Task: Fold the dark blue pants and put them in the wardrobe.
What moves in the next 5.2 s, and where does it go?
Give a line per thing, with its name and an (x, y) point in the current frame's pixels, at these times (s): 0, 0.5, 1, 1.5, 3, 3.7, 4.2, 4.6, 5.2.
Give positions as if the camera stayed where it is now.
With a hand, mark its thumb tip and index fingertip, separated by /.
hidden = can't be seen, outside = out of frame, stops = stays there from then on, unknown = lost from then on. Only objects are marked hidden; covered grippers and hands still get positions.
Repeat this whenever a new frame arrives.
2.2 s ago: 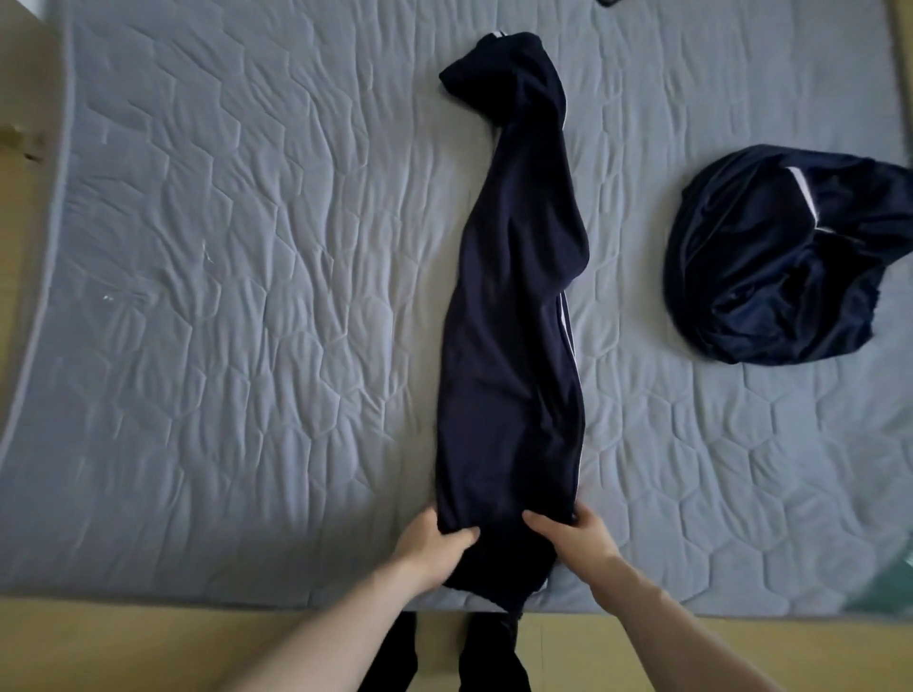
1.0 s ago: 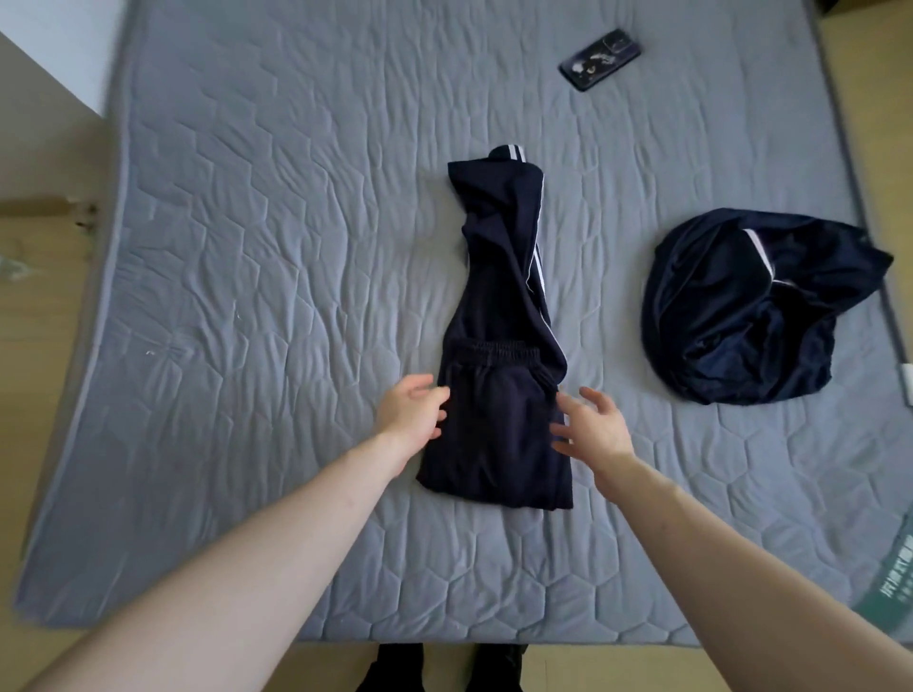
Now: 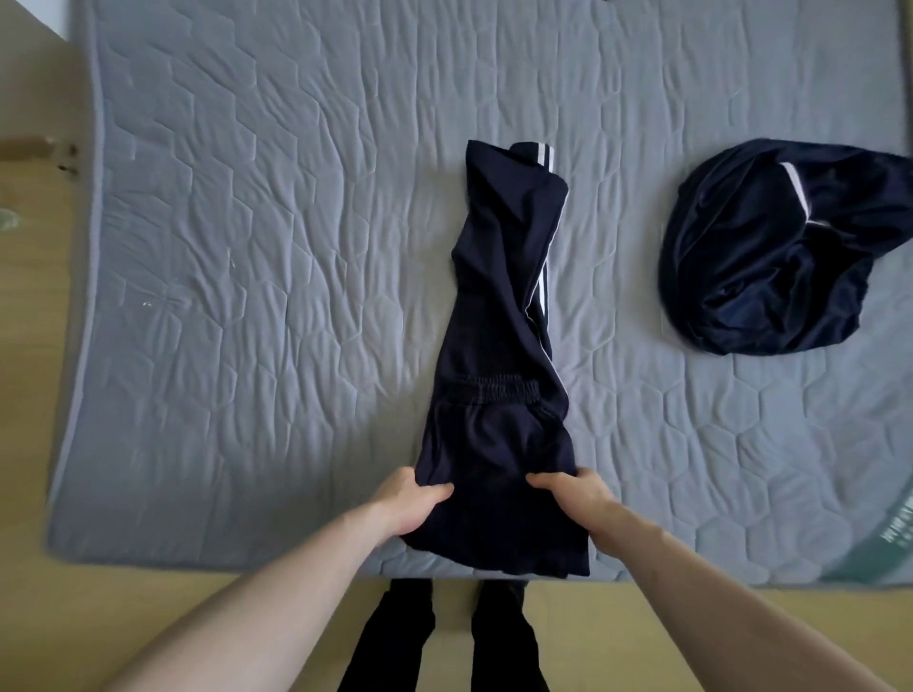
dark blue matte track pants: (502, 392) (499, 468) (490, 346) (497, 351) (481, 407) (472, 522) hidden hidden hidden
left hand: (453, 482)/(443, 485) (448, 513)/(437, 515) (438, 298)/(419, 296) (520, 293)/(493, 223) (437, 346)/(426, 356) (398, 466)/(377, 391) unknown
right hand: (526, 479)/(537, 480) (552, 529)/(561, 538) (566, 308)/(570, 317) (507, 405)/(526, 424) (567, 386)/(567, 377) (557, 502)/(571, 482) unknown

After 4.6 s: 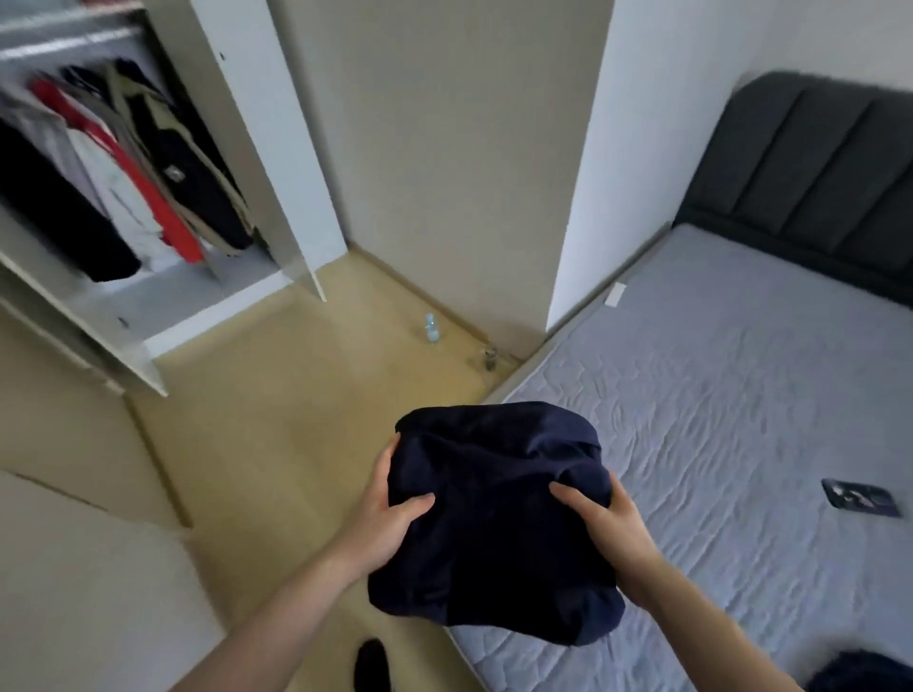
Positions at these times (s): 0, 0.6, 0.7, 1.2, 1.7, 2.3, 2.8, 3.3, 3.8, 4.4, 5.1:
dark blue matte track pants: (496, 521) (91, 311) (63, 279) (46, 143) outside outside outside outside outside outside outside
left hand: (433, 494)/(405, 433) (128, 330)/(81, 291) (102, 300)/(51, 263) (58, 189)/(12, 158) outside outside outside outside outside outside outside
right hand: (554, 483)/(568, 461) (218, 301)/(252, 287) (194, 273)/(224, 259) (133, 151)/(161, 151) (48, 58)/(65, 51) (23, 2)/outside outside outside outside outside outside

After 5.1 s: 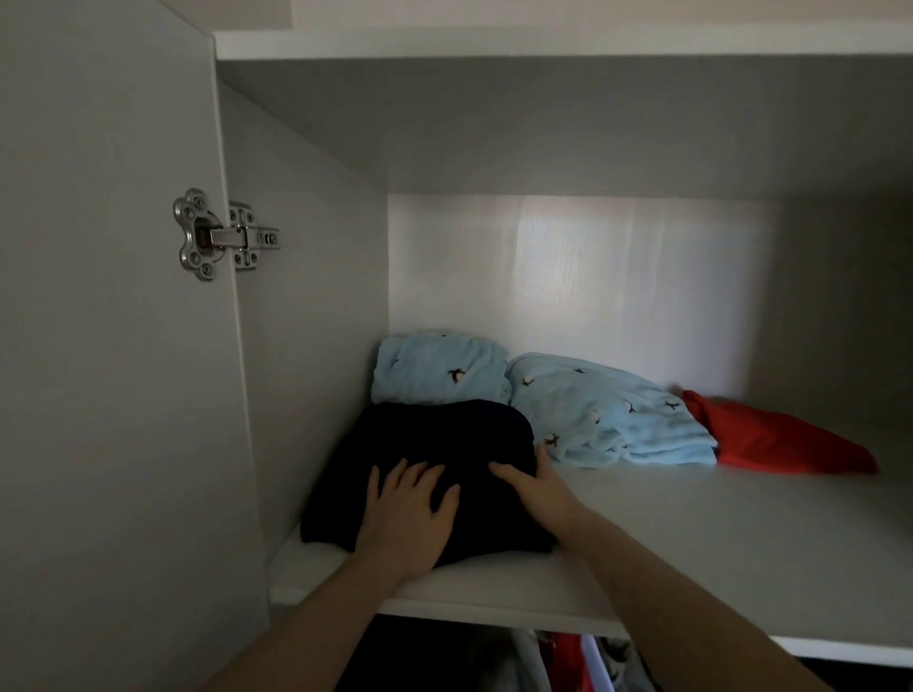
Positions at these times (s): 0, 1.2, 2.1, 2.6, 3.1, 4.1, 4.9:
dark blue matte track pants: (432, 471) (466, 512) hidden hidden hidden hidden hidden
left hand: (451, 484)/(441, 461) outside/(494, 684) unknown
right hand: (489, 465)/(508, 440) outside/(629, 645) unknown

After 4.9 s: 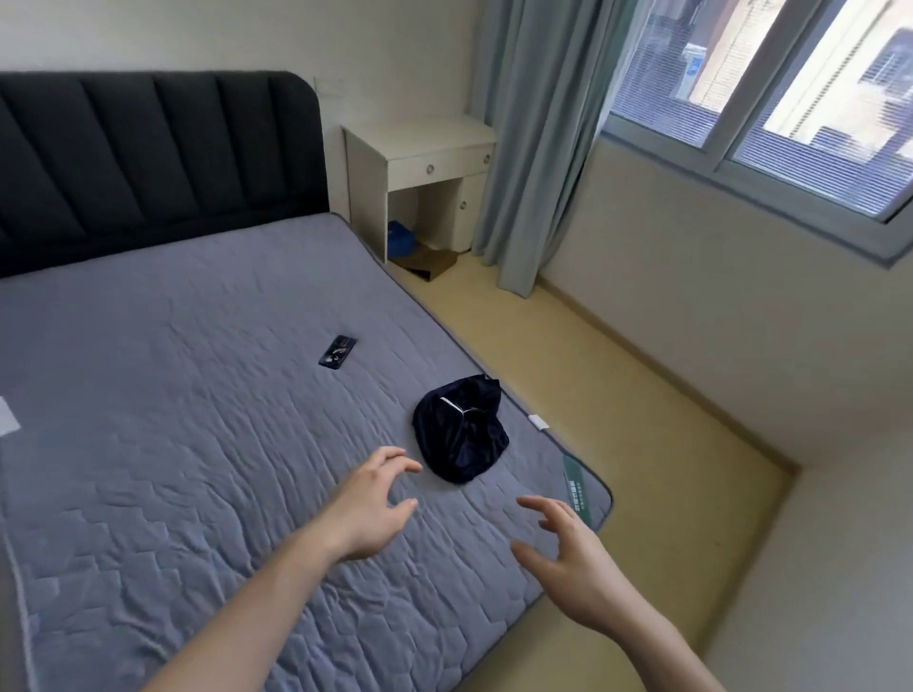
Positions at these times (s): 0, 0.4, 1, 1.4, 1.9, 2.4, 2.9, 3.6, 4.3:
shiny navy pants with white stripes: (461, 428) (461, 428) (461, 428) (461, 428) (439, 472) (446, 490) (414, 488) (388, 505) (403, 528)
left hand: (415, 498)/(418, 467) (401, 459)/(397, 440) (397, 512)/(392, 501) (404, 533)/(402, 521) (421, 515)/(416, 483) (448, 566)/(432, 548) (395, 523)/(395, 524) (365, 539)/(369, 535) (415, 536)/(388, 510)
right hand: (511, 536)/(513, 497) (493, 450)/(489, 429) (462, 472)/(460, 453) (467, 480)/(463, 474) (436, 500)/(436, 500) (451, 508)/(444, 505) (453, 510)/(450, 481) (410, 584)/(405, 534) (412, 483)/(411, 500)

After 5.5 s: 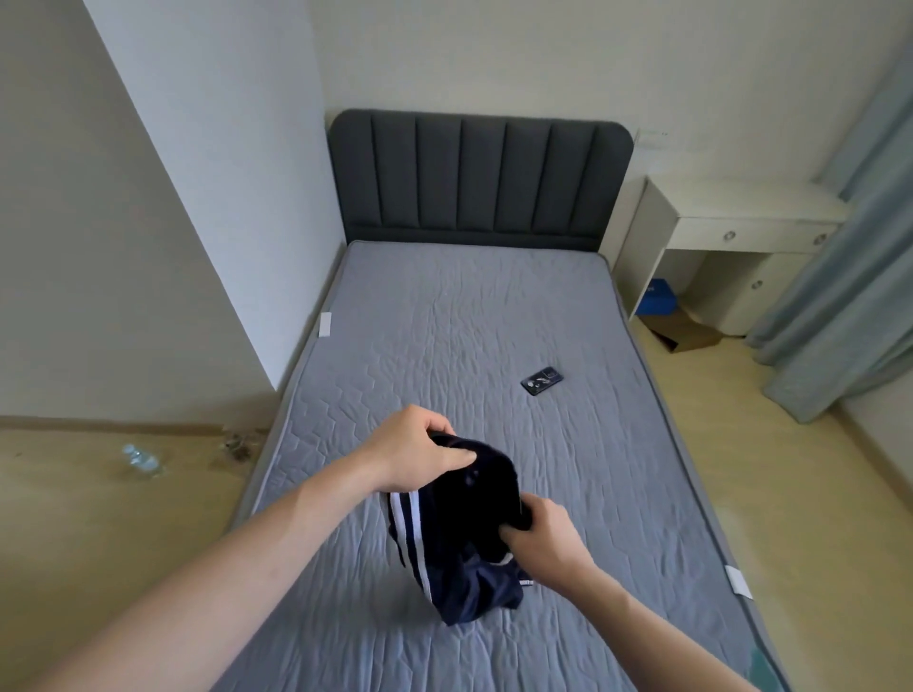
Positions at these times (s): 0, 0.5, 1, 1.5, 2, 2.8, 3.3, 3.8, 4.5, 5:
shiny navy pants with white stripes: (459, 528) (496, 353) (522, 129) (478, 418) (468, 567) (490, 571) (507, 565) (499, 546) (495, 543) (502, 521)
left hand: (472, 456)/(448, 464) (435, 226)/(430, 235) outside (410, 442)/(430, 438) (409, 686)/(430, 680) (505, 668)/(514, 676) outside (456, 570)/(450, 558) (453, 480)/(444, 473) (469, 447)/(458, 424)
right hand: (509, 533)/(508, 531) (601, 256)/(581, 254) (684, 32)/(649, 10) (556, 450)/(537, 438) (539, 684)/(521, 670) outside outside (546, 620)/(547, 608) (515, 590)/(519, 596) (541, 588)/(537, 593)

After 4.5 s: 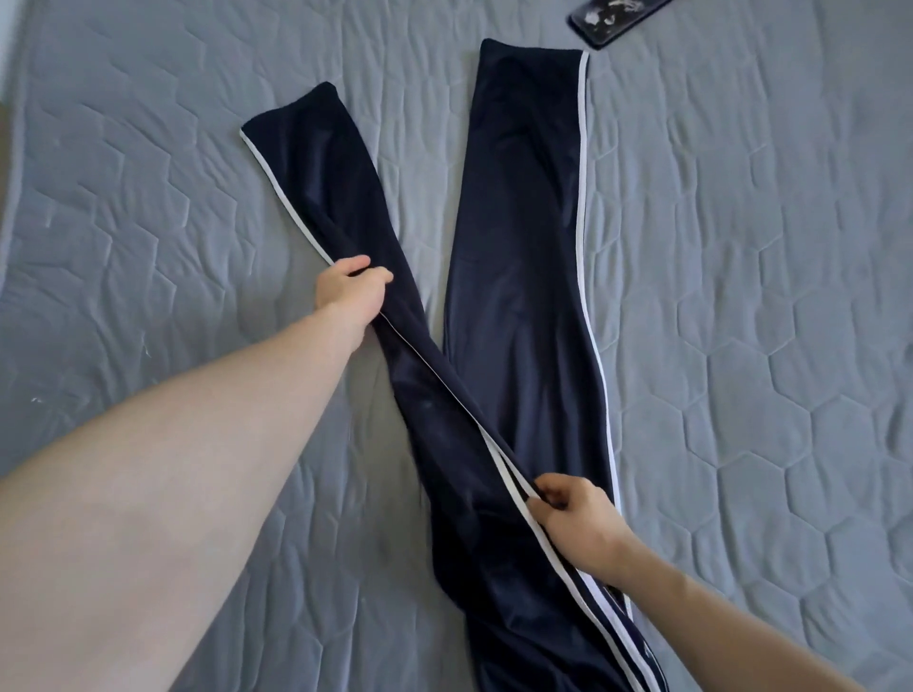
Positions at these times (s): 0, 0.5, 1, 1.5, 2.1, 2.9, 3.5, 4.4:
shiny navy pants with white stripes: (492, 407) (508, 366) (528, 361) (520, 332) (516, 286) (522, 288) (520, 338) (528, 400)
left hand: (391, 271)/(373, 255) (418, 179)/(384, 114) (566, 258)/(556, 206) (475, 323)/(385, 260) (456, 323)/(374, 253) (461, 326)/(374, 252) (462, 314)/(383, 252) outside
right hand: (537, 503)/(546, 518) (597, 502)/(588, 508) (608, 504)/(592, 496) (557, 303)/(595, 262) (507, 174)/(548, 125) (575, 126)/(597, 140) (542, 329)/(560, 343) outside

